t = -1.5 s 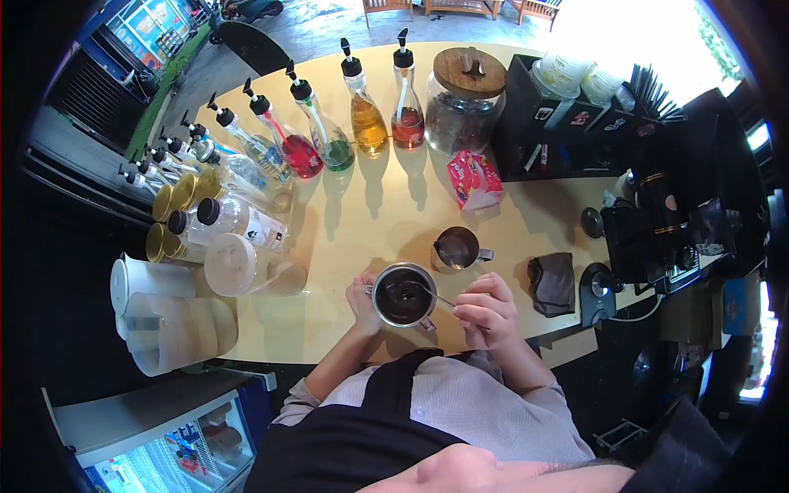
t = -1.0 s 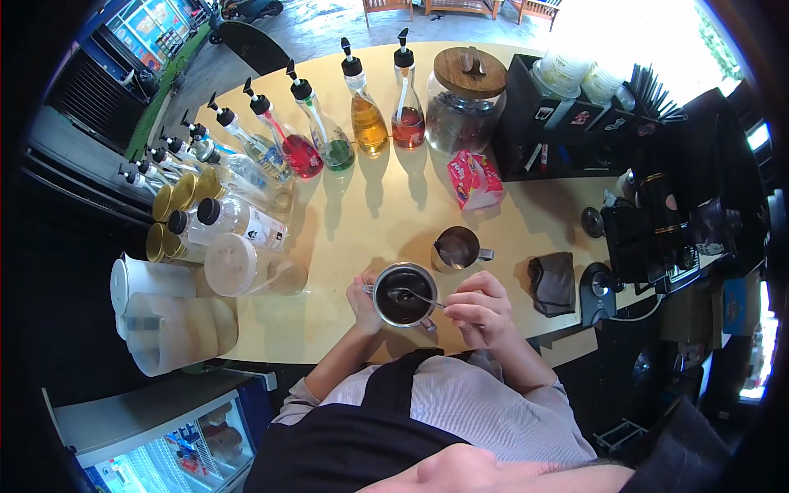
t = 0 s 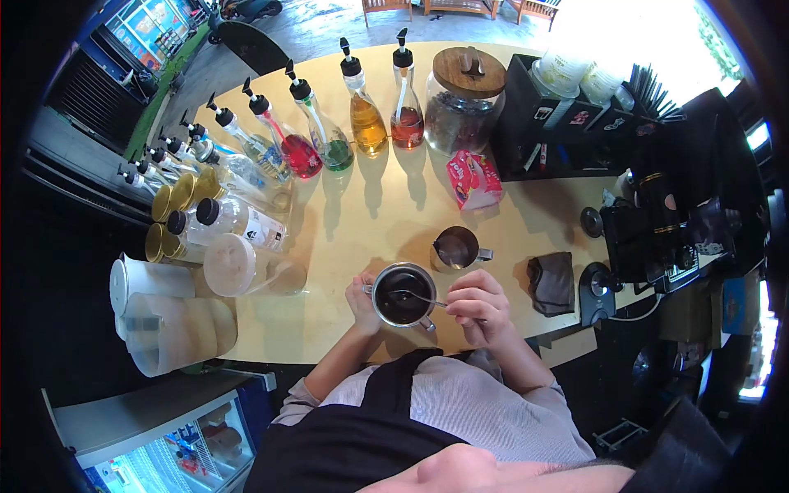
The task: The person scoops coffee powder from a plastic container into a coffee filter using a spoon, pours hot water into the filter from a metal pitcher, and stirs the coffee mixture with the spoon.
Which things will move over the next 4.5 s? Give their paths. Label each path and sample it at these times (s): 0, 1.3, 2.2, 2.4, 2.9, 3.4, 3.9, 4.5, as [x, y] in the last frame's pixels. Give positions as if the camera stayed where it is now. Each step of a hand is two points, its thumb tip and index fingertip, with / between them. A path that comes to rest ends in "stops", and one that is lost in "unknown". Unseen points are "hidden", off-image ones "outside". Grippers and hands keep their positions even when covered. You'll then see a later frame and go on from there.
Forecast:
long metal spoon: [429, 299] [443, 319] [334, 332] [341, 307] [341, 314] [345, 292] stops
left hand: [354, 276]/[370, 290] [352, 274]/[376, 284] [276, 315]/[303, 314] [281, 329]/[308, 332] [337, 316]/[349, 306] [384, 307]/[380, 279] [377, 273]/[384, 276] [372, 274]/[378, 279]
right hand: [445, 321]/[445, 307] [454, 329]/[457, 327] [352, 354]/[339, 349] [354, 336]/[340, 326] [368, 363]/[356, 351] [433, 327]/[450, 284] [396, 327]/[412, 265] [413, 319]/[431, 261]

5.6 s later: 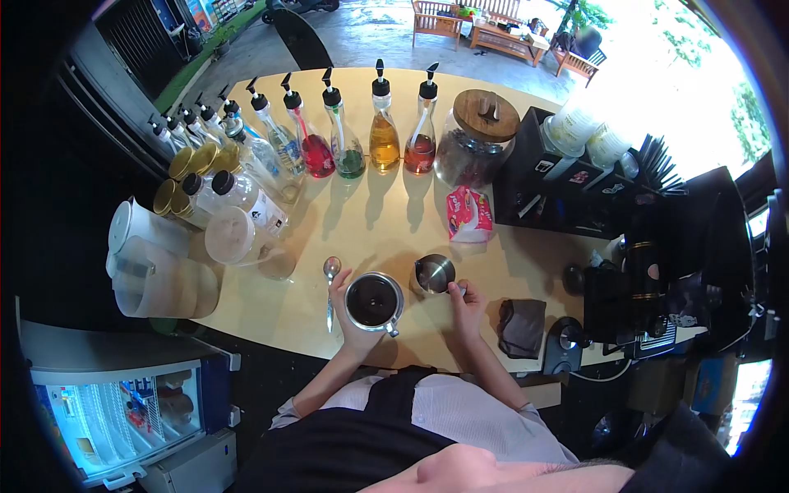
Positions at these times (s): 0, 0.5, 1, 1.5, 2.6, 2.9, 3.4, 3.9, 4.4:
small metal pitcher: [434, 275] [437, 276] [420, 286] [406, 288] [384, 279] [377, 277] [369, 280] [374, 298] [394, 300]
left hand: [398, 310]/[362, 281] [392, 318]/[369, 280] [389, 322]/[370, 277] [384, 317]/[376, 280] stops
right hand: [449, 283]/[454, 295] [466, 272]/[455, 289] [463, 260]/[464, 295] [443, 260]/[435, 278] [403, 248]/[420, 275] [395, 246]/[415, 271] [387, 251]/[404, 274] [392, 268]/[419, 298] [408, 275]/[425, 296]

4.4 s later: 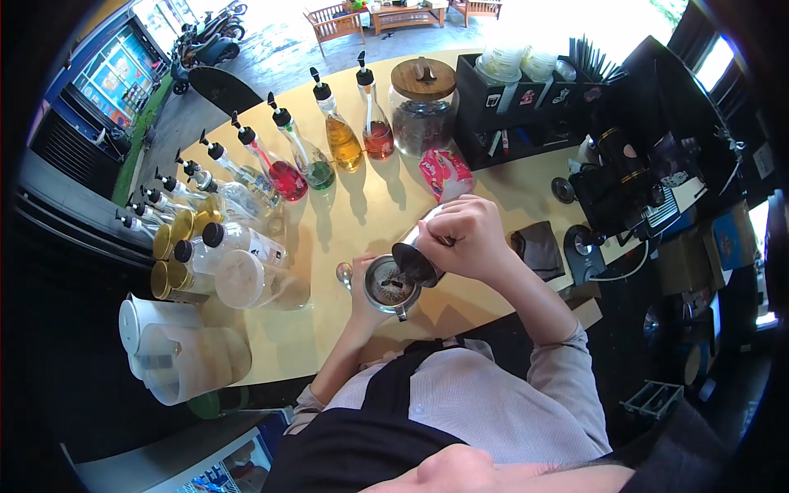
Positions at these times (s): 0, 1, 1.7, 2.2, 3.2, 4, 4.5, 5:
small metal pitcher: [420, 254] [397, 243] [417, 252] [410, 240] [411, 242] [388, 243] [408, 247] [416, 246]
right hand: [422, 230]/[444, 243] [393, 222]/[418, 236] [417, 230]/[446, 244] [411, 219]/[432, 231] [410, 223]/[430, 236] [385, 229]/[411, 242] [404, 241]/[433, 252] [417, 233]/[440, 242]

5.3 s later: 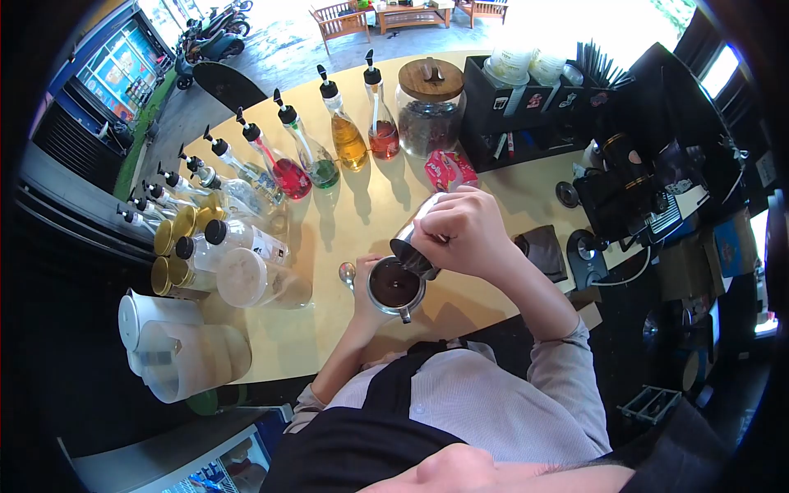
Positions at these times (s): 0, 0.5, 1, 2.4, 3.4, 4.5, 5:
small metal pitcher: [418, 242] [419, 234] [441, 239] [446, 253] [446, 253] [446, 253] [444, 247]
left hand: [414, 289]/[391, 263] [411, 292]/[389, 264] [396, 290]/[379, 250] [372, 257]/[389, 266] [373, 256]/[387, 265] [376, 260]/[388, 268] [380, 262]/[389, 273]
right hand: [420, 231]/[441, 240] [431, 207]/[437, 228] [463, 228]/[459, 244] [399, 311]/[412, 254] [400, 311]/[406, 254] [400, 313]/[425, 255] [459, 256]/[466, 246]

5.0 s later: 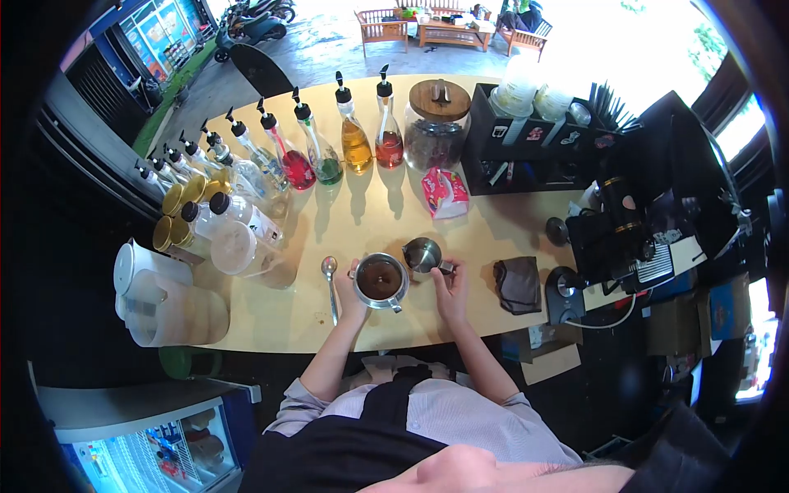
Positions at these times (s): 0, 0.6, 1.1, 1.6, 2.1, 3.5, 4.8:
small metal pitcher: [423, 258] [447, 250] [421, 246] [401, 239] [393, 233] [393, 236] [389, 229]
right hand: [434, 269]/[444, 261] [472, 228]/[475, 251] [433, 209]/[453, 226] [402, 213]/[426, 226] [392, 214]/[418, 224] [397, 239]/[412, 243] [388, 233]/[408, 240]

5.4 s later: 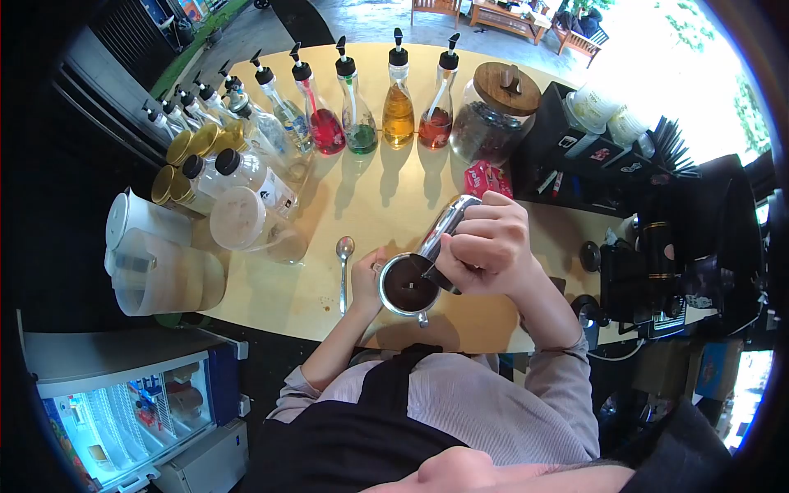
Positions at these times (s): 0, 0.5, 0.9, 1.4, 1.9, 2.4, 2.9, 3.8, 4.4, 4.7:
long metal spoon: [343, 271] [343, 271] [343, 271] [343, 271] [343, 271] [343, 271] [343, 271] [338, 275] [320, 329] [417, 358]
small metal pitcher: [448, 238] [425, 233] [418, 243] [432, 259] [450, 275] [488, 275] [472, 276] stops
left hand: [384, 247]/[392, 269] [385, 249]/[388, 269] [384, 248]/[389, 266] [384, 250]/[387, 268] [388, 250]/[391, 268] [393, 256]/[396, 253] [378, 284]/[379, 263] [313, 307]/[309, 278] [328, 309]/[326, 282] [397, 324]/[377, 276]
right hand: [445, 247]/[466, 257] [426, 247]/[447, 255] [419, 255]/[449, 269] [433, 282]/[447, 291] [446, 301]/[453, 301] [506, 250]/[507, 277] [499, 278]/[493, 282] [335, 297]/[347, 294] [335, 345]/[337, 338] [454, 383]/[452, 373]

